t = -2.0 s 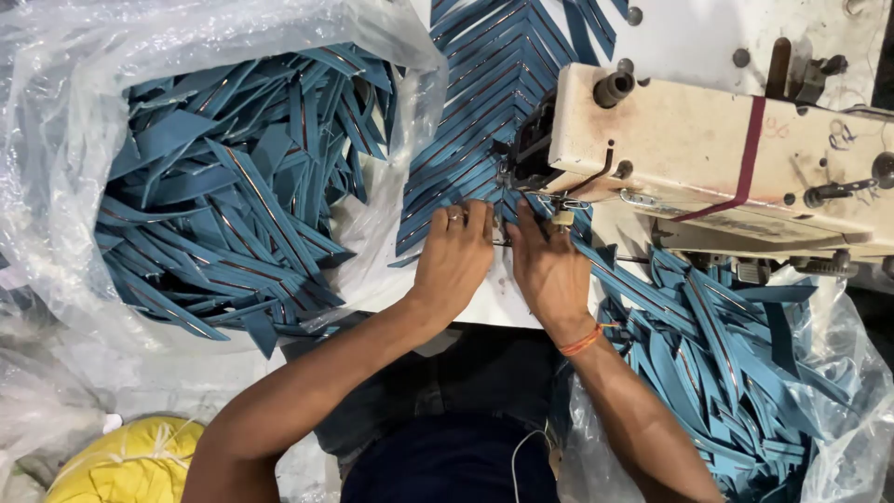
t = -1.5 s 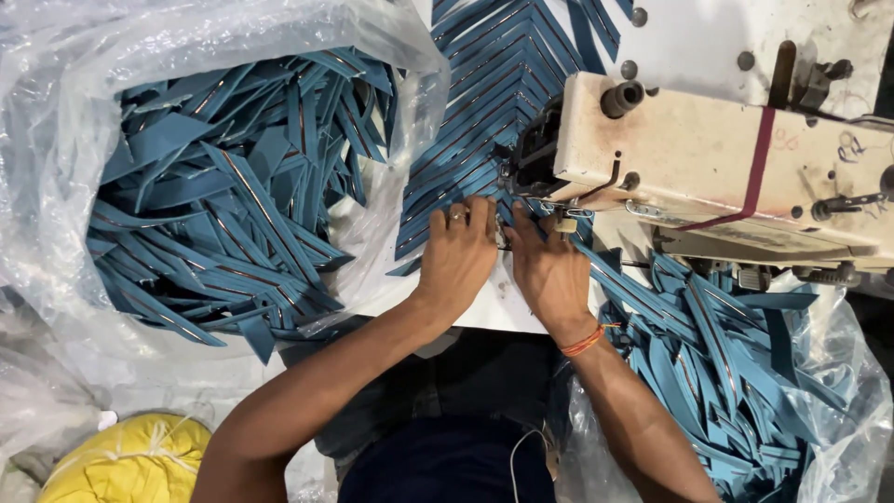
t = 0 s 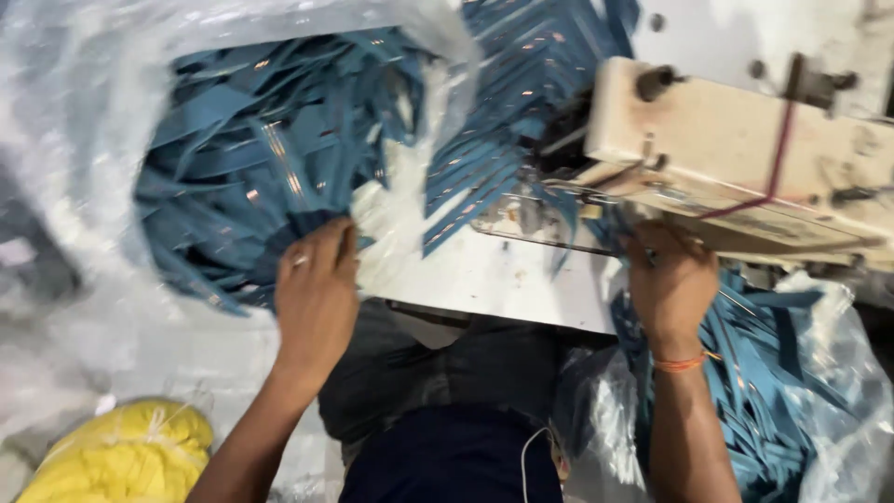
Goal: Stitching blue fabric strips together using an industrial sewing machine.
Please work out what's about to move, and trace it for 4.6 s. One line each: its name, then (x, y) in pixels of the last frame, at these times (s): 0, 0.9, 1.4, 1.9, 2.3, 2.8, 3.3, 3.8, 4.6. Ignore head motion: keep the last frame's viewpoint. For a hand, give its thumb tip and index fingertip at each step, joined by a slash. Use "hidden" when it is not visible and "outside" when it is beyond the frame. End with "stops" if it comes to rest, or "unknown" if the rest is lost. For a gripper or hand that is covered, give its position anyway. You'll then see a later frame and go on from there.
blue fabric strip: (321, 231) (448, 215) (459, 218) (461, 214) (463, 210) (471, 212) (471, 212) hidden hidden
blue fabric strip: (626, 235) (603, 229) (607, 224) (606, 225) (614, 240) (591, 235) (591, 235) hidden hidden
blue fabric strip: (286, 175) (286, 175) (286, 175) (286, 175) (286, 175) (316, 164) (339, 157) (451, 216) (455, 204)
blue fabric strip: hidden hidden hidden hidden hidden (642, 265) (645, 259) (604, 239) (603, 236)
left hand: (357, 266)/(353, 229) (512, 201)/(514, 186) (499, 210)/(504, 181) (499, 205)/(507, 177) (504, 195)/(512, 165) (336, 171)/(301, 135) (347, 170)/(338, 160) (499, 210)/(499, 185) (495, 204)/(501, 176)
right hand: (626, 244)/(637, 234) (545, 229)/(554, 203) (537, 222)/(538, 198) (539, 213)/(537, 191) (540, 210)/(544, 200) (637, 269)/(649, 248) (661, 251)/(667, 246) (531, 222)/(532, 203) (531, 207)/(534, 188)

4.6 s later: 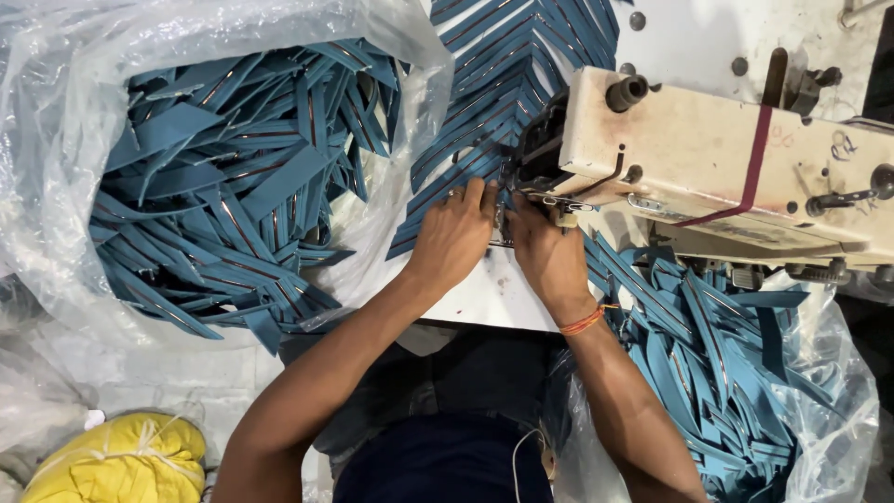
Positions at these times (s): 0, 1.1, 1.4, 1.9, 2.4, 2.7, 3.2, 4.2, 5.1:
blue fabric strip: (587, 245) (553, 254) (553, 254) hidden hidden hidden hidden hidden hidden
blue fabric strip: hidden (275, 192) (265, 193) (424, 230) (431, 227) (433, 224) (431, 209) (439, 238) hidden
blue fabric strip: hidden (637, 268) (638, 277) (543, 232) (545, 227) (549, 224) (553, 216) (552, 243) hidden
blue fabric strip: hidden hidden hidden hidden hidden hidden hidden (346, 270) (423, 247)
blue fabric strip: hidden hidden hidden hidden hidden hidden hidden (665, 272) (535, 239)
left hand: (477, 213)/(482, 185) (306, 211)/(271, 178) (290, 220)/(290, 191) (474, 225)/(476, 196) (478, 219)/(482, 189) (473, 216)/(482, 182) (479, 214)/(484, 174) (392, 255)/(412, 224) (475, 235)/(477, 204)
right hand: (513, 217)/(515, 197) (609, 286)/(618, 259) (640, 276)/(646, 273) (508, 236)/(517, 215) (508, 223)/(510, 205) (511, 215)/(519, 202) (512, 212)/(525, 201) (625, 283)/(634, 265) (519, 250)/(515, 221)

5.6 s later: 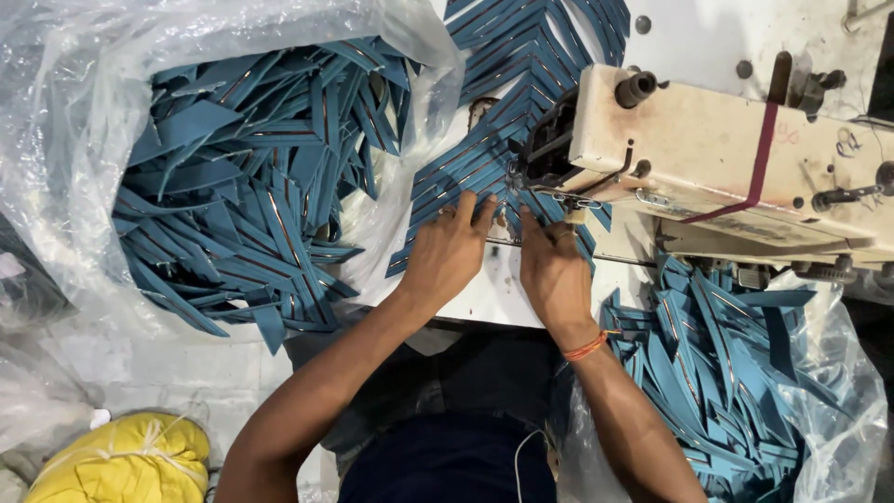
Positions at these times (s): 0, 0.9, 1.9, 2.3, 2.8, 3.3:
chain of stitched blue strips: (528, 77) (528, 77) (520, 58) (520, 6) hidden hidden
blue fabric strip: (436, 240) (436, 226) (430, 208) (430, 208) hidden hidden
blue fabric strip: (559, 231) (557, 225) (519, 222) (547, 217) hidden hidden
left hand: (471, 229)/(487, 198) (480, 214)/(488, 185) (525, 96)/(511, 55) outside (725, 176)/(768, 122) unknown
right hand: (534, 241)/(527, 211) (530, 226)/(524, 202) (549, 259)/(561, 233) (737, 438)/(743, 398) outside outside

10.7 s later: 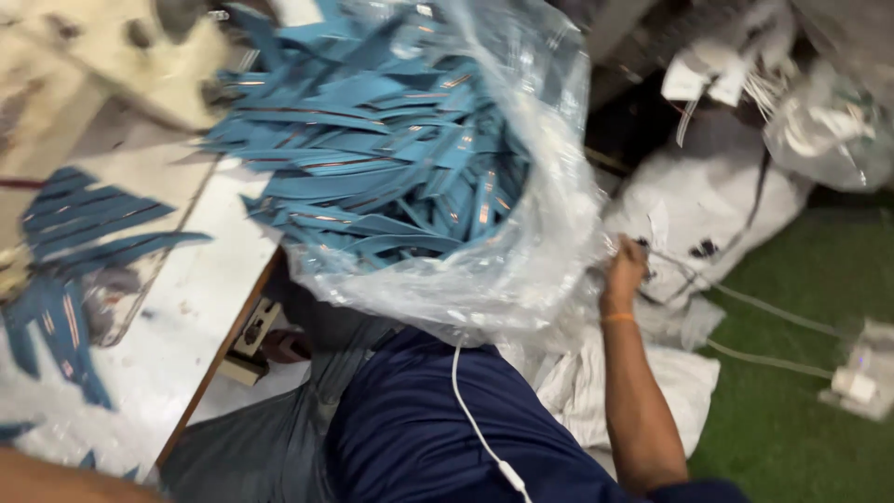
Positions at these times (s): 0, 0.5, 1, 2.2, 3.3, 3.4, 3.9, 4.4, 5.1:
blue fabric strip: hidden hidden (299, 317) (94, 436) (94, 419) (95, 418) (98, 461) (98, 461) hidden
blue fabric strip: hidden hidden hidden hidden hidden hidden hidden (321, 189) (164, 361)
right hand: (617, 244)/(615, 240) (402, 198)/(390, 174) (328, 329)/(289, 329) (141, 436)/(95, 440) (130, 421)/(100, 429) (122, 423)/(112, 427) (201, 329)/(180, 328) (292, 249)/(281, 237) (125, 451)/(82, 446)

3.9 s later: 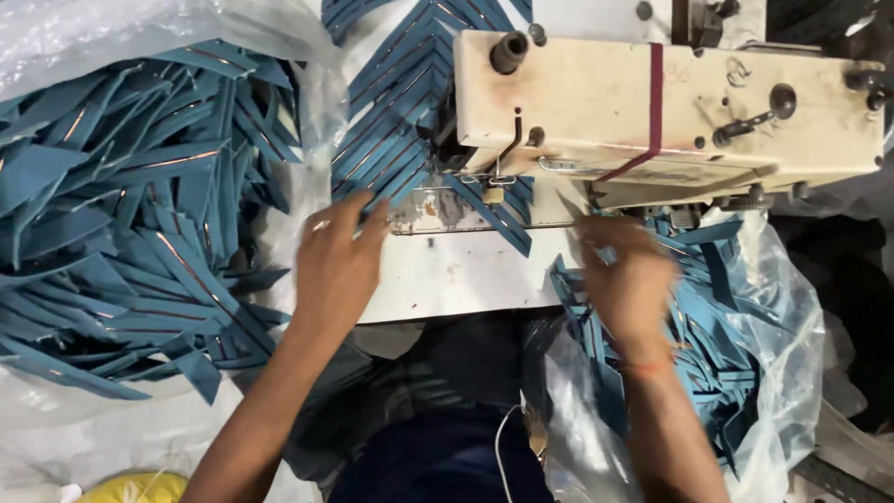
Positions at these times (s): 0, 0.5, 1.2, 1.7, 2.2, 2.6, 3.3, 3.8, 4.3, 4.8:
blue fabric strip: hidden (149, 185) (395, 218) (407, 224) (414, 213) (415, 205) (399, 226) hidden hidden hidden
blue fabric strip: hidden (689, 256) (504, 200) (502, 202) (506, 199) (511, 187) (526, 212) hidden hidden hidden
blue fabric strip: hidden hidden hidden hidden hidden hidden (266, 299) (398, 242) (405, 240) (407, 235)
blue fabric strip: hidden hidden hidden hidden hidden hidden (658, 264) (489, 218) (498, 212) (502, 209)
left hand: (386, 235)/(383, 205) (204, 191)/(184, 154) (402, 218)/(415, 193) (440, 204)/(444, 176) (445, 195)/(443, 175) (444, 178)/(440, 162) (270, 348)/(288, 312) (413, 249)/(430, 210) (425, 239)/(439, 196) (431, 229)/(442, 187)
right hand: (587, 238)/(584, 223) (660, 270)/(667, 257) (482, 226)/(481, 197) (483, 216)/(477, 189) (481, 210)/(472, 186) (490, 203)/(479, 182) (651, 278)/(666, 275) (496, 231)/(488, 216) (480, 228)/(482, 204) (477, 218)/(476, 197)

